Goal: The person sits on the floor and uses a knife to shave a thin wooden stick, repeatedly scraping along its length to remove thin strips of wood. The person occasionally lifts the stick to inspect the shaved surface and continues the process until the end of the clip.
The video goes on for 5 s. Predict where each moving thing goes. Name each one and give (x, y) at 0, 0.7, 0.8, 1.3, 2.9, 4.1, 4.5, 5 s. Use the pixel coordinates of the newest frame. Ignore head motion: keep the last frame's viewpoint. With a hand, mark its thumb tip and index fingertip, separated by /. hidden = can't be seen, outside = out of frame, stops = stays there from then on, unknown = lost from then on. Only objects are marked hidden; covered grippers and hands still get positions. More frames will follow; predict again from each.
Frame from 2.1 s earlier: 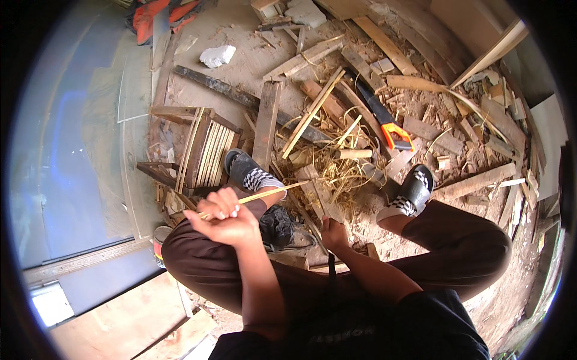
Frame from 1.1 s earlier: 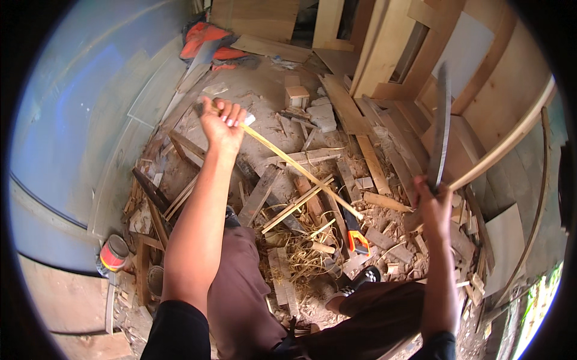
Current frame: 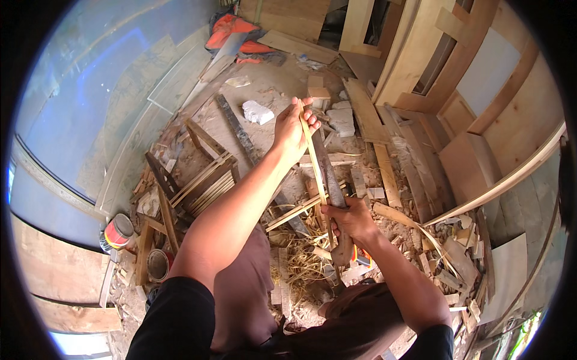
thin bamboo stick: (316, 169) (368, 181) (367, 179) (364, 179) (251, 260) (251, 252) (251, 248) (253, 246)
long knife with wooden handle: (333, 191) (393, 180) (393, 181) (396, 179) (328, 247) (264, 269) (267, 266) (287, 278)
left hand: (296, 97)/(311, 99) (333, 199)/(341, 187) (329, 194)/(340, 184) (331, 188)/(346, 187) (246, 259)/(251, 254) (241, 250)/(242, 249) (242, 245)/(242, 243) (242, 242)/(242, 241)
right hand: (324, 208)/(327, 211) (383, 172)/(380, 175) (387, 170)/(383, 175) (385, 168)/(381, 176) (328, 265)/(327, 251) (269, 283)/(270, 269) (271, 281)/(274, 268) (283, 285)/(285, 278)

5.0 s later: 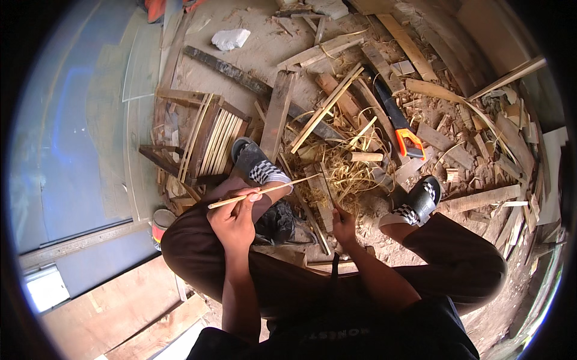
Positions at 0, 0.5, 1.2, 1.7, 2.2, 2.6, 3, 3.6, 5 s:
thin bamboo stick: (267, 191) (258, 190) (264, 201) stops
long knife with wooden handle: (332, 200) (329, 203) (299, 213) (308, 205) (326, 201) (323, 202) (320, 206) (290, 209) (299, 208)
left hand: (251, 193)/(252, 191) (242, 190)/(242, 184) (247, 206)/(252, 204) (252, 208)/(259, 207) (253, 205)/(259, 204) (254, 202)/(258, 201) (249, 201)/(253, 202) (249, 207)/(250, 205) (251, 205)/(254, 203)
right hand: (330, 210)/(330, 199) (333, 213)/(333, 207) (307, 224)/(304, 209) (314, 212)/(313, 200) (324, 206)/(322, 202) (325, 209)/(324, 201) (325, 214)/(325, 204) (298, 219)/(294, 205) (305, 215)/(303, 201)

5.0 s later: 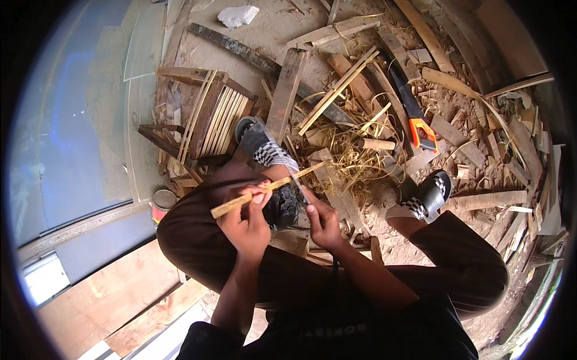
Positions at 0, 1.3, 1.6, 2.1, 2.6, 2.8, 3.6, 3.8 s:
long knife with wooden handle: (304, 194) (282, 190) (299, 192) (288, 185) (311, 190) (304, 183) (295, 192) (306, 190)
left hand: (253, 192)/(257, 190) (253, 194)/(256, 189) (257, 194)/(259, 189) (259, 193)/(261, 187) (256, 190)/(258, 186) (261, 190)/(262, 187) (234, 186)/(238, 180) (241, 187)/(246, 183)
right hand: (310, 202)/(309, 187) (297, 210)/(294, 191) (304, 201)/(302, 184) (305, 204)/(303, 186) (314, 197)/(313, 186) (313, 197)/(311, 184) (297, 207)/(295, 190) (309, 203)/(309, 189)

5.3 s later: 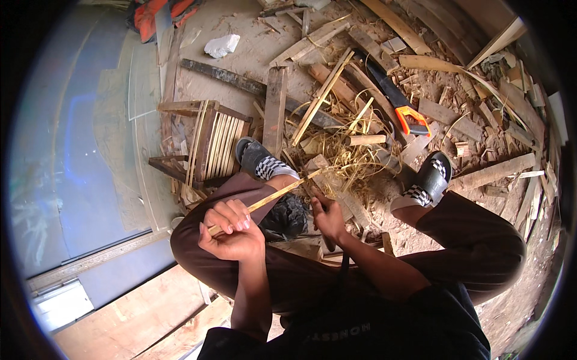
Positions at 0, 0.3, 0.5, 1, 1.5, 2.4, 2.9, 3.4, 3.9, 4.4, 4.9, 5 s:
thin bamboo stick: (269, 199) (265, 200) (258, 200) (258, 196) (255, 198) (253, 197) (251, 198) (206, 168) (213, 77) (223, 27) (231, 42) (240, 48)
long knife with wooden handle: (316, 193) (271, 202) (317, 194) (300, 194) (274, 200) (325, 204) (327, 207) (333, 190) (341, 195) stops
left hand: (198, 224)/(228, 232) (196, 218)/(229, 232) (196, 207)/(222, 232) (194, 201)/(215, 228) (193, 204)/(213, 231) (192, 200)/(210, 227) (189, 202)/(208, 225) (106, 209)/(126, 227) (108, 118)/(121, 126) (121, 96)/(130, 104) (135, 87)/(147, 76) (142, 73)/(153, 64)
right hand: (313, 202)/(312, 193) (290, 223)/(283, 208) (314, 203)/(312, 198) (301, 207)/(297, 201) (296, 214)/(293, 204) (327, 209)/(327, 202) (334, 211)/(333, 204) (338, 206)/(342, 195) (387, 134)/(391, 126) outside/(416, 10) (430, 19)/(433, 18) (413, 17)/(417, 6)

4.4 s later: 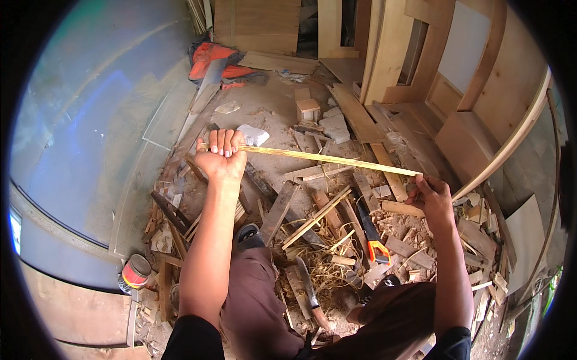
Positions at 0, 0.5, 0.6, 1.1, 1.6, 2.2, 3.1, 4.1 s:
thin bamboo stick: (314, 157) (296, 159) (300, 166) (320, 178) (333, 178) (330, 182) (348, 185) (255, 282)
left hand: (200, 133)/(211, 150) (210, 135)/(230, 139) (223, 130)/(239, 133) (262, 123)/(273, 125) (303, 132)/(307, 133) (305, 132)/(309, 134) (320, 207)/(322, 208) (252, 278)/(260, 287)
right hand: (418, 176)/(411, 183) (417, 182)/(419, 180) (407, 180)/(412, 171) (340, 200)/(341, 195) (345, 197)/(342, 198) (336, 204)/(338, 203) (359, 176)/(355, 185) (320, 313)/(330, 304)

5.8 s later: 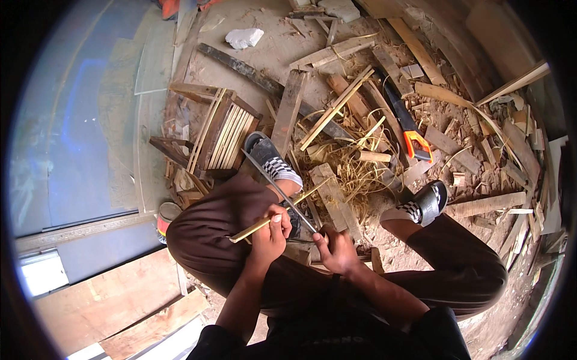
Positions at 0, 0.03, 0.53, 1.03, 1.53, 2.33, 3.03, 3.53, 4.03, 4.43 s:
thin bamboo stick: (281, 211) (282, 212) (285, 201) (280, 198) (283, 200) (282, 196) (282, 195) (274, 193) (274, 190) (271, 199)
long knife with wooden handle: (296, 210) (303, 215) (324, 205) (324, 205) (314, 208) (321, 208) (339, 206) (333, 211) (341, 207) (310, 208)
left hand: (279, 211)/(284, 222) (281, 211)/(284, 221) (283, 203)/(286, 213) (279, 198)/(284, 208) (281, 200)/(286, 209) (277, 196)/(286, 206) (274, 192)/(284, 203) (263, 189)/(277, 201) (260, 186)/(276, 195) (259, 198)/(276, 201)
right hand: (317, 233)/(322, 237) (319, 231)/(324, 236) (328, 219)/(330, 226) (327, 217)/(331, 225) (323, 226)/(328, 228) (328, 224)/(333, 229) (340, 219)/(346, 230) (338, 219)/(340, 232) (342, 217)/(347, 231) (318, 224)/(323, 231)

